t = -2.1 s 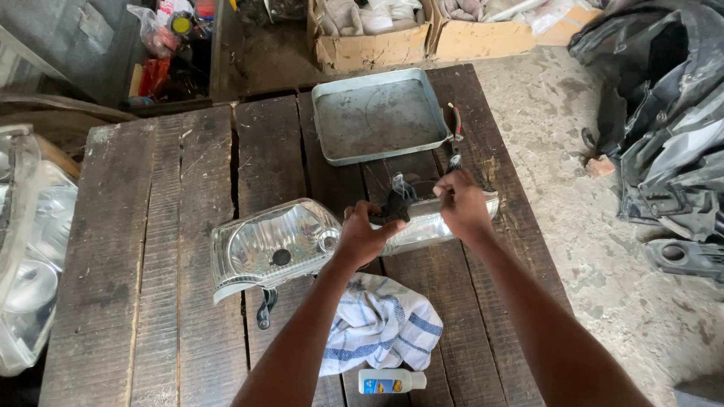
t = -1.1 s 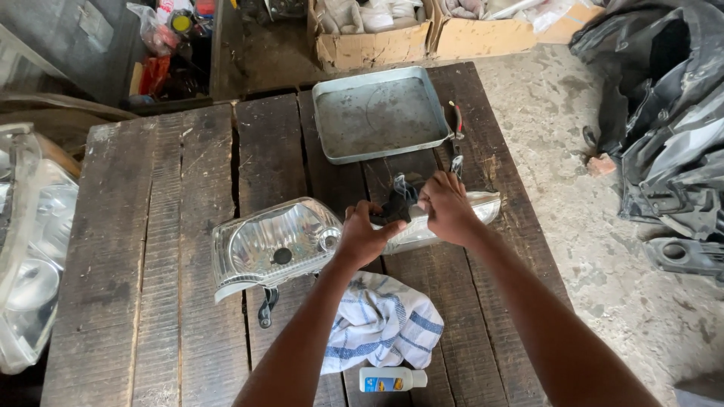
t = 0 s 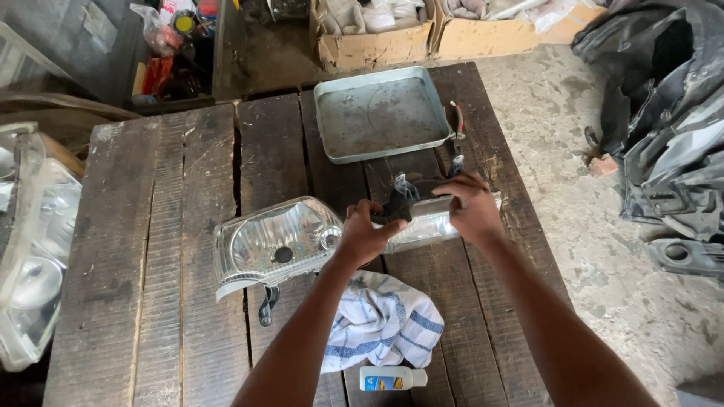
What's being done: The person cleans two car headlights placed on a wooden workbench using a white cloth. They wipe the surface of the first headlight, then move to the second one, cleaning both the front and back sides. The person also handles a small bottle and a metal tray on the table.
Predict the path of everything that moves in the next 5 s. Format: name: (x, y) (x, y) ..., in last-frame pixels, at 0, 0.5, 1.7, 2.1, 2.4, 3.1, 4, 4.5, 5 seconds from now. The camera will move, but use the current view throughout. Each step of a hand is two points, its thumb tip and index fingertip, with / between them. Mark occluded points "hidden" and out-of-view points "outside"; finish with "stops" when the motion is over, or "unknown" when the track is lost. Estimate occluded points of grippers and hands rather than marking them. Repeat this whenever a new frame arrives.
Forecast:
clear car headlight with black housing: (430, 220) (435, 215) (416, 210) (409, 208) (412, 211) (421, 192) (417, 196) (421, 206) (418, 210)
left hand: (403, 221)/(380, 213) (403, 218)/(380, 211) (401, 203)/(388, 151) (399, 172)/(398, 146) (381, 185)/(375, 167) (406, 194)/(392, 168) (399, 153)/(401, 153) (414, 171)/(409, 172) (409, 176)/(405, 177)
right hand: (454, 197)/(436, 192) (505, 188)/(502, 181) (475, 203)/(482, 202) (409, 190)/(414, 162) (405, 197)/(414, 183) (474, 154)/(478, 178) (465, 144)/(459, 158) (482, 159)/(468, 186) (481, 164)/(465, 188)

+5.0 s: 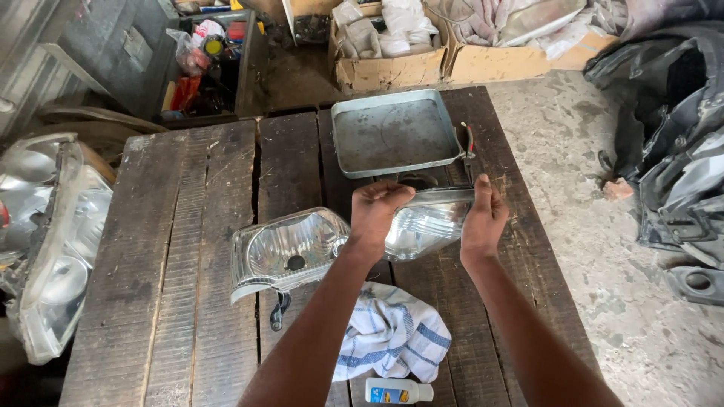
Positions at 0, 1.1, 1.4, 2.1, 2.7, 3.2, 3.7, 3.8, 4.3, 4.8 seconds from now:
clear car headlight with black housing: (427, 222) (419, 223) (422, 224) (421, 219) (440, 206) (442, 214) (444, 229) stops
left hand: (418, 189)/(414, 190) (406, 173)/(408, 173) (409, 168)/(421, 161) (404, 180)/(406, 180) (381, 192)/(380, 178) (417, 243)/(401, 175) (432, 277)/(412, 201) (429, 280)/(415, 202) (425, 270)/(409, 202) (433, 251)/(405, 202)
right hand: (488, 180)/(473, 202) (481, 177)/(462, 199) (478, 176)/(460, 200) (478, 172)/(456, 193) (520, 169)/(498, 185) (501, 209)/(500, 214) (507, 222)/(504, 238) (501, 229)/(508, 240) (425, 215)/(435, 198) (435, 209)/(448, 196)

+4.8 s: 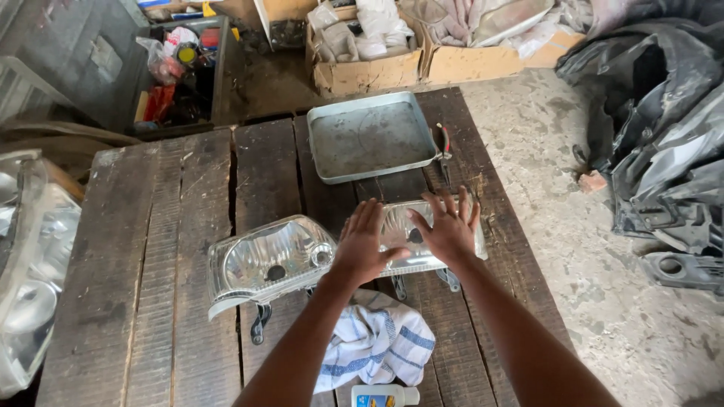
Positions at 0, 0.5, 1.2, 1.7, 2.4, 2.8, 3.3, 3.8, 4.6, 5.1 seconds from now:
clear car headlight with black housing: (273, 261) (274, 260) (276, 264) (276, 266) (286, 259) (291, 264) (299, 236) (301, 255) (295, 245) (303, 250)
left hand: (410, 254)/(381, 206) (328, 267)/(292, 216) (325, 295)/(296, 219) (323, 295)/(297, 221) (328, 279)/(282, 216) (337, 284)/(294, 218) (323, 258)/(262, 194) (304, 236)/(284, 194) (280, 200)/(272, 191) (261, 196)/(297, 194)
right hand: (410, 212)/(424, 197) (421, 204)/(434, 190) (392, 217)/(412, 196) (386, 227)/(406, 203) (395, 228)/(411, 205) (368, 227)/(370, 206) (305, 254)/(307, 228) (307, 257)/(308, 232) (281, 262)/(282, 253) (291, 245)/(310, 265)

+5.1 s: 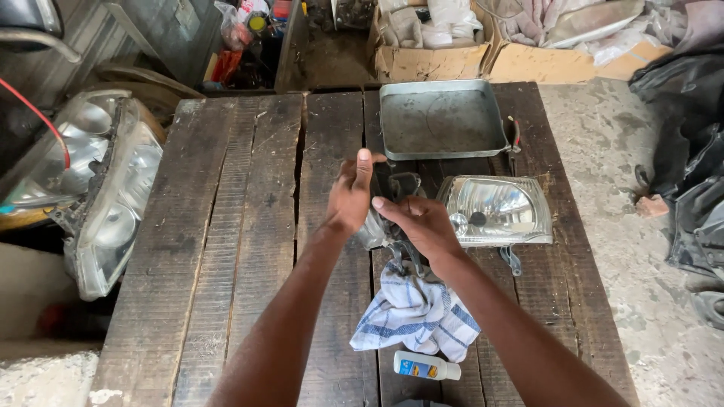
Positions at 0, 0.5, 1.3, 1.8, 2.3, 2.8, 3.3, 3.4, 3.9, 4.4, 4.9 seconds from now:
left hand: (361, 150)/(385, 156) (349, 147)/(370, 152) (360, 140)/(370, 149) (358, 140)/(363, 150) (350, 138)/(354, 149) (350, 135)/(357, 146) (350, 135)/(356, 146) (354, 132)/(357, 144) stops
right hand: (380, 201)/(392, 223) (374, 240)/(378, 218) (385, 223)/(381, 206) (384, 218)/(380, 199) (383, 216)/(379, 197) (386, 210)/(381, 193) (386, 206)/(381, 188) (385, 201)/(379, 187) (386, 200)/(382, 188) (389, 204)/(386, 186) (389, 207)/(386, 187)

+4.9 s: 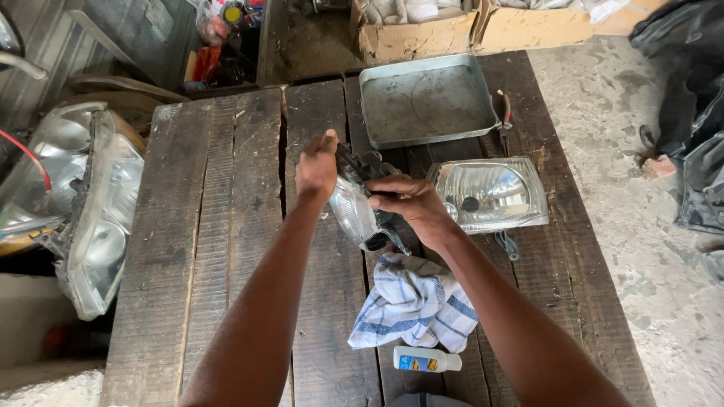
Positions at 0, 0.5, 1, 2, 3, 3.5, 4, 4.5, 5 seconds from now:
clear car headlight with black housing: (360, 199) (359, 199) (359, 198) (361, 199) (345, 197) (349, 196) (347, 195) stops
left hand: (330, 128)/(336, 139) (330, 128)/(337, 138) (329, 128)/(337, 139) (336, 129)/(336, 142) (328, 154)/(310, 146) (326, 154)/(316, 148) (320, 152)/(318, 147) (316, 149)/(318, 147) (313, 147)/(314, 149)
right hand: (369, 205)/(365, 184) (365, 205)/(362, 182) (368, 210)/(363, 180) (369, 204)/(364, 178) (345, 204)/(370, 178) (336, 190)/(368, 171) (347, 196)/(374, 169) (356, 207)/(382, 176) (359, 215)/(382, 175)

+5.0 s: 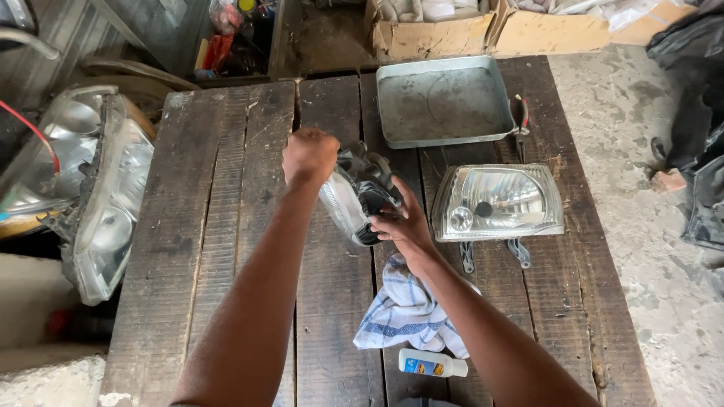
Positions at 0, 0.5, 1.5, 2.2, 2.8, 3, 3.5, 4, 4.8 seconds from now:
clear car headlight with black housing: (355, 194) (359, 195) (358, 196) (359, 197) (350, 197) (348, 204) (351, 240) (349, 235) (341, 230)
left hand: (329, 144)/(329, 146) (338, 140)/(328, 145) (342, 142)/(337, 144) (346, 142)/(339, 142) (317, 143)/(319, 141) (307, 141)/(313, 144) (361, 179)/(341, 172) (360, 181)/(341, 176) (387, 204)/(373, 184)
right hand: (371, 216)/(396, 176) (382, 170)/(379, 157) (366, 177)/(362, 168) (374, 180)/(368, 173) (375, 230)/(376, 206) (381, 222)/(382, 207) (367, 218)/(364, 211) (366, 222)/(378, 233) (361, 253)/(371, 246)

